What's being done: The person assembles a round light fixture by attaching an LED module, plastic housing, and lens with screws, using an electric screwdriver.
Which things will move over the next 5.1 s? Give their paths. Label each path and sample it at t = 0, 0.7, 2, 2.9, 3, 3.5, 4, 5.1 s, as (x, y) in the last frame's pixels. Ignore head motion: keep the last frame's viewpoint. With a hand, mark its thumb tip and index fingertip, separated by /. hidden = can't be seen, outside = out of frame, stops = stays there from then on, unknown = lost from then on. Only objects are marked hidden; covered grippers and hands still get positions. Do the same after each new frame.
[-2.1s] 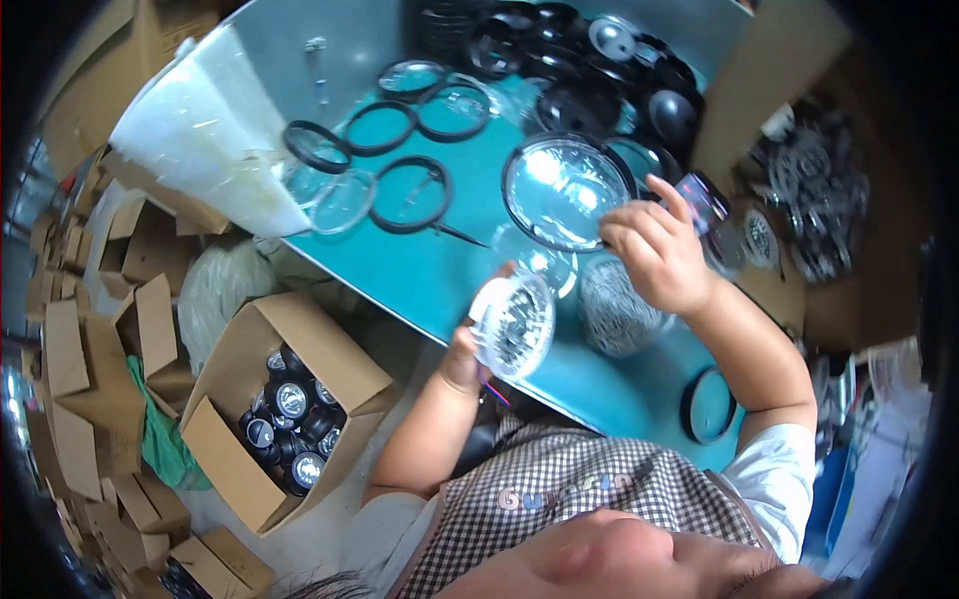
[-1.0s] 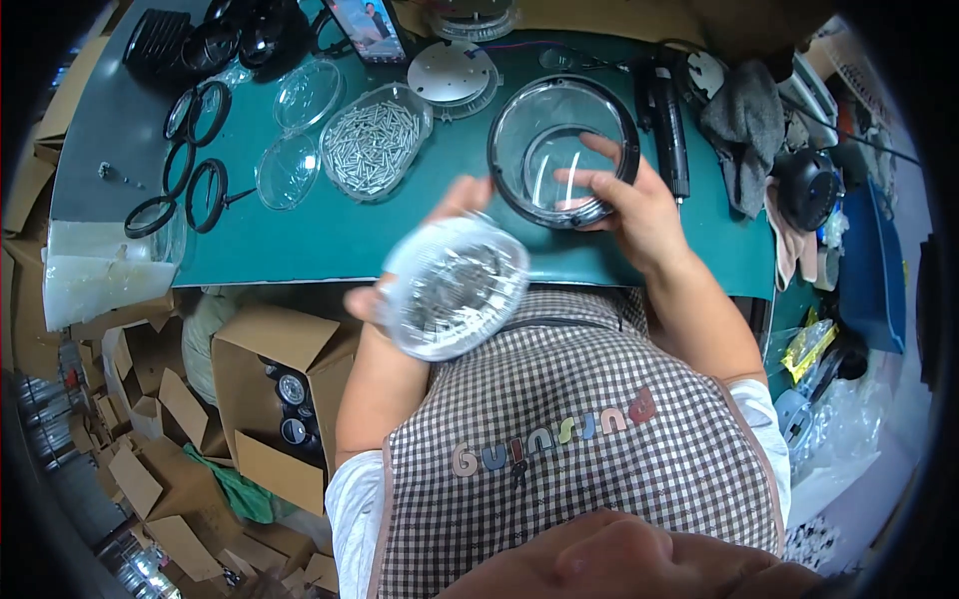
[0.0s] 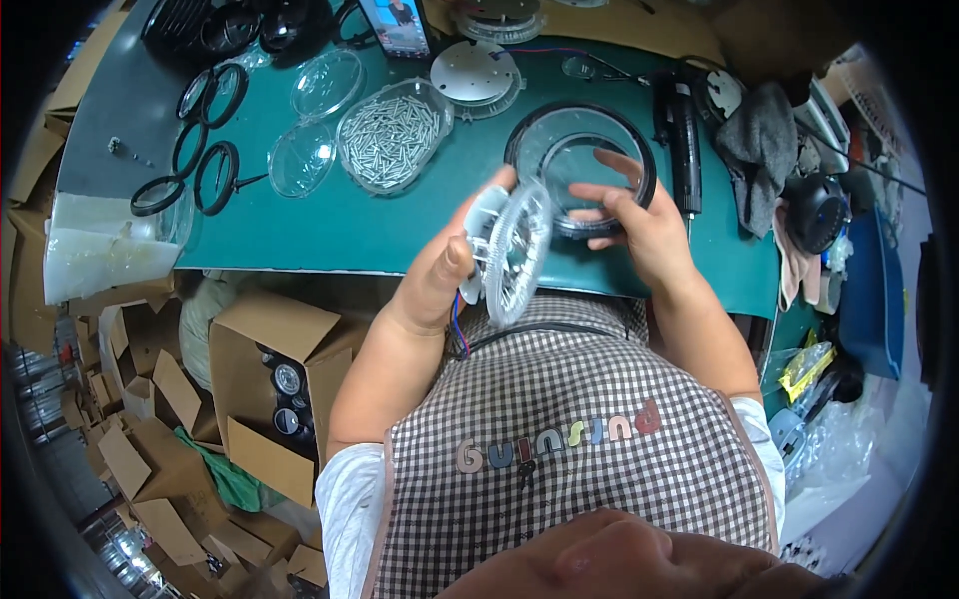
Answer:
round LED module with metal back and wires: (506, 252) (562, 205) (570, 199) (558, 159) (570, 155) (588, 169) (583, 165) (590, 170)
clear lens with black rim: (580, 169) (587, 157) (560, 191) (556, 156) (570, 154) (578, 178) (574, 194) (574, 194)
black domed plastic housing: hidden hidden hidden hidden hidden hidden (271, 19) (328, 70)
left hand: (447, 242)/(507, 183) (569, 263)/(554, 150) (504, 204)/(467, 133) (500, 142)/(495, 156) (515, 140)/(508, 154) (546, 152)/(529, 143) (319, 92)/(310, 88) (248, 104)/(287, 67)
right hand: (610, 192)/(600, 159) (588, 198)/(579, 168) (625, 179)/(602, 156) (573, 247)/(532, 230) (564, 247)/(544, 238) (702, 228)/(647, 158) (670, 174)/(633, 127) (647, 159)/(616, 142)

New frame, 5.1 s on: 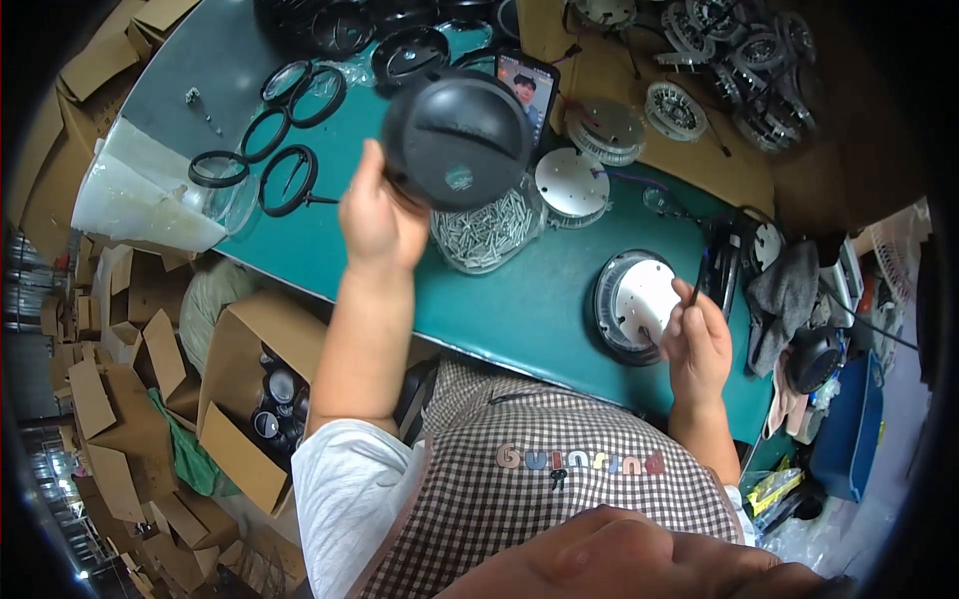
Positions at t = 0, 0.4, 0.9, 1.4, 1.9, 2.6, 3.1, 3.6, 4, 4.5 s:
round LED module with metal back and wires: (646, 302) (636, 313) (652, 276) (671, 302) hidden hidden hidden hidden hidden hidden
clear lens with black rim: (632, 307) (632, 307) (632, 307) (632, 307) (632, 307) (632, 307) (626, 349) (649, 351) (672, 353) (659, 370)
black domed plastic housing: (456, 139) (573, 252) (612, 338) (597, 304) (609, 320) (640, 301) (636, 299) (646, 321) (633, 354) (621, 361)
left hand: (364, 137)/(410, 113) (484, 242)/(535, 206) (605, 325)/(591, 250) (547, 243)/(584, 223) (565, 252)/(600, 255) (631, 247)/(631, 247) (648, 298)/(606, 228) (612, 268)/(630, 279) (614, 405)/(623, 280) (604, 434)/(617, 286)
right hand: (695, 308)/(672, 282) (664, 298)/(650, 273) (686, 298)/(665, 298) (629, 336)/(618, 327) (636, 341)/(618, 329) (682, 356)/(705, 316) (656, 350)/(684, 309) (675, 398)/(720, 296) (707, 345)/(629, 291) (676, 395)/(650, 287)

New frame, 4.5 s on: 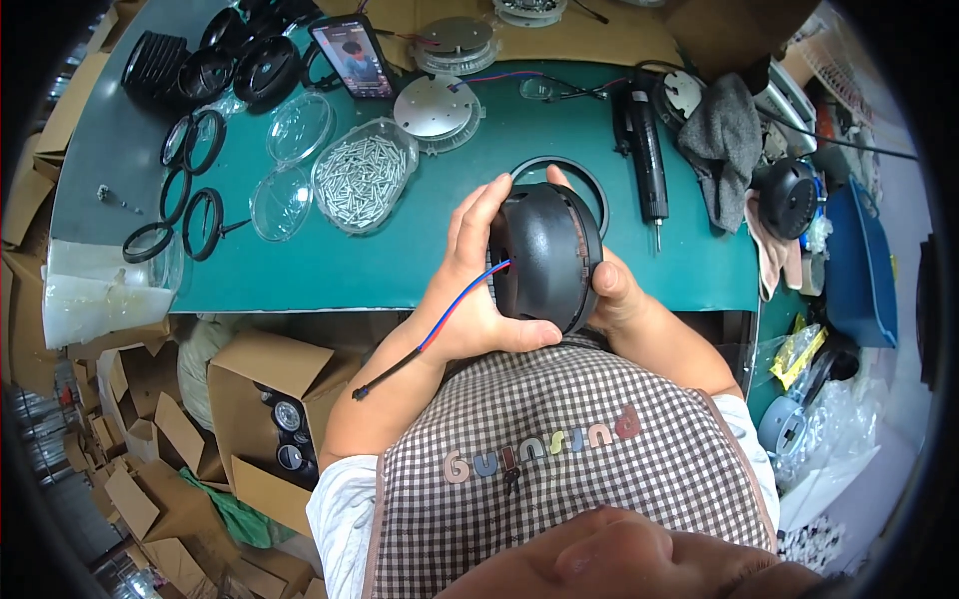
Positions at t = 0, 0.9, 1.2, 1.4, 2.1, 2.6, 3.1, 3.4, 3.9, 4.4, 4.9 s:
clear lens with black rim: (587, 255) (588, 256) (585, 256) (585, 255) (567, 259) (539, 248) (549, 222) hidden hidden hidden hidden
black domed plastic housing: (539, 259) (541, 260) (540, 261) (540, 260) (532, 303) (543, 288) (551, 273) (561, 268) (564, 206) (564, 197) (562, 212)
left hand: (549, 345)/(501, 183) (556, 347)/(505, 182) (558, 350)/(507, 186) (557, 350)/(506, 185) (505, 321)/(498, 204) (536, 352)/(489, 226) (541, 317)/(514, 222) (540, 256)/(507, 205) (534, 175)/(521, 158) (561, 195)/(527, 149) (378, 186)/(360, 170)
right hand: (607, 272)/(552, 173) (619, 256)/(531, 188) (617, 257)/(528, 189) (618, 258)/(529, 190) (608, 287)/(508, 231) (568, 348)/(573, 217) (577, 331)/(583, 218) (599, 276)/(597, 213) (605, 192)/(604, 161) (582, 237)/(595, 159) (665, 156)/(626, 108)

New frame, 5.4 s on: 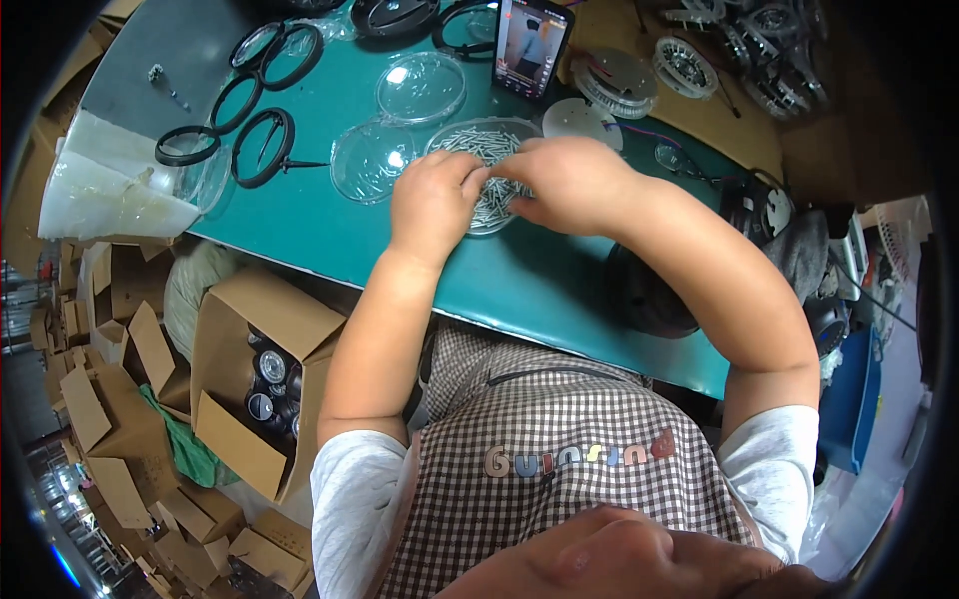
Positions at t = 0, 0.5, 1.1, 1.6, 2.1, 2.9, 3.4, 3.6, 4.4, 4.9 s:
black domed plastic housing: (653, 292) (653, 292) (653, 292) (653, 292) (668, 278) (671, 278) (674, 279) (673, 276) (666, 287) (666, 287)
small silver screw: hidden hidden (654, 191) (723, 259) (727, 260) hidden hidden hidden hidden hidden
left hand: (484, 174)/(476, 170) (477, 177)/(470, 168) (536, 184)/(534, 178) (651, 214)/(653, 201) (651, 239)/(655, 207) unknown
right hand: (521, 202)/(504, 180) (500, 174)/(499, 172) (664, 194)/(659, 187) (729, 261)/(725, 250) (732, 264)/(731, 251) (726, 268)/(722, 250) (718, 280)/(713, 259) (712, 283)/(715, 257) (536, 200)/(530, 174) (502, 167)/(497, 163)

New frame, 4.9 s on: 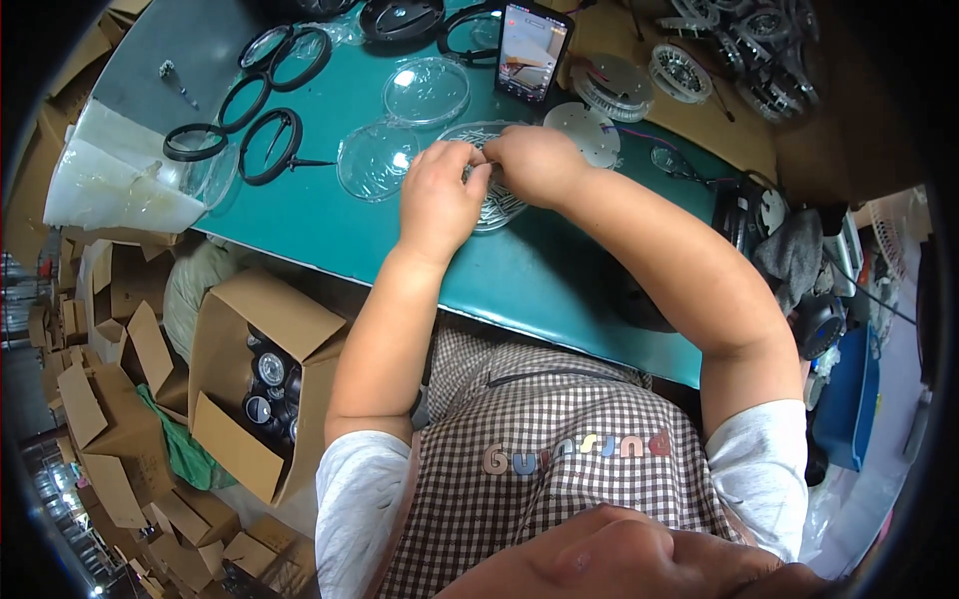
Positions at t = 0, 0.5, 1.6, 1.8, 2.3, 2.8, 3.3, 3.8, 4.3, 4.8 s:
small silver screw: hidden hidden (587, 257) (595, 280) hidden hidden hidden hidden hidden hidden
left hand: (485, 169)/(475, 164) (464, 168)/(463, 149) (580, 248)/(587, 238) (599, 274)/(598, 253) (622, 296)/(626, 288) (617, 303)/(631, 294) (621, 304)/(633, 297) (621, 304)/(632, 296) (622, 304)/(631, 295) (628, 309)/(638, 285)
right hand: (502, 169)/(496, 166) (494, 168)/(501, 158) (728, 325)/(722, 314) (716, 323)/(712, 314) (706, 331)/(703, 320) (689, 324)/(700, 313) (682, 330)/(702, 314) (687, 324)/(699, 319) (684, 331)/(693, 327) (746, 288)/(754, 276)

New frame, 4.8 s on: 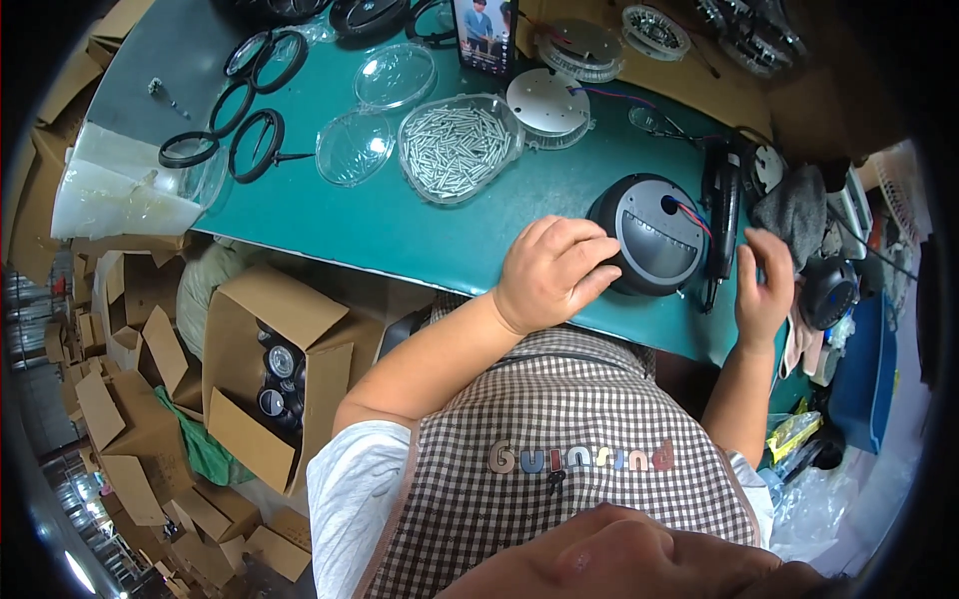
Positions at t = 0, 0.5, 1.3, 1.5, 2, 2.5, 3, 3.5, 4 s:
black electric screwdriver: (724, 214) (724, 215) (819, 174) (778, 144) (739, 123) (734, 117) (726, 116) (748, 111) (745, 115)
left hand: (610, 275)/(615, 248) (661, 305)/(670, 231) (657, 315)/(676, 248) (660, 316)/(686, 247) stops
right hand: (743, 249)/(751, 236) (715, 199)/(740, 156) (857, 193)/(860, 135) (826, 248)/(814, 104) (739, 205)/(729, 94) (721, 192)/(712, 98) (748, 172)/(737, 93) (781, 172)/(767, 85) (764, 198)/(750, 101)

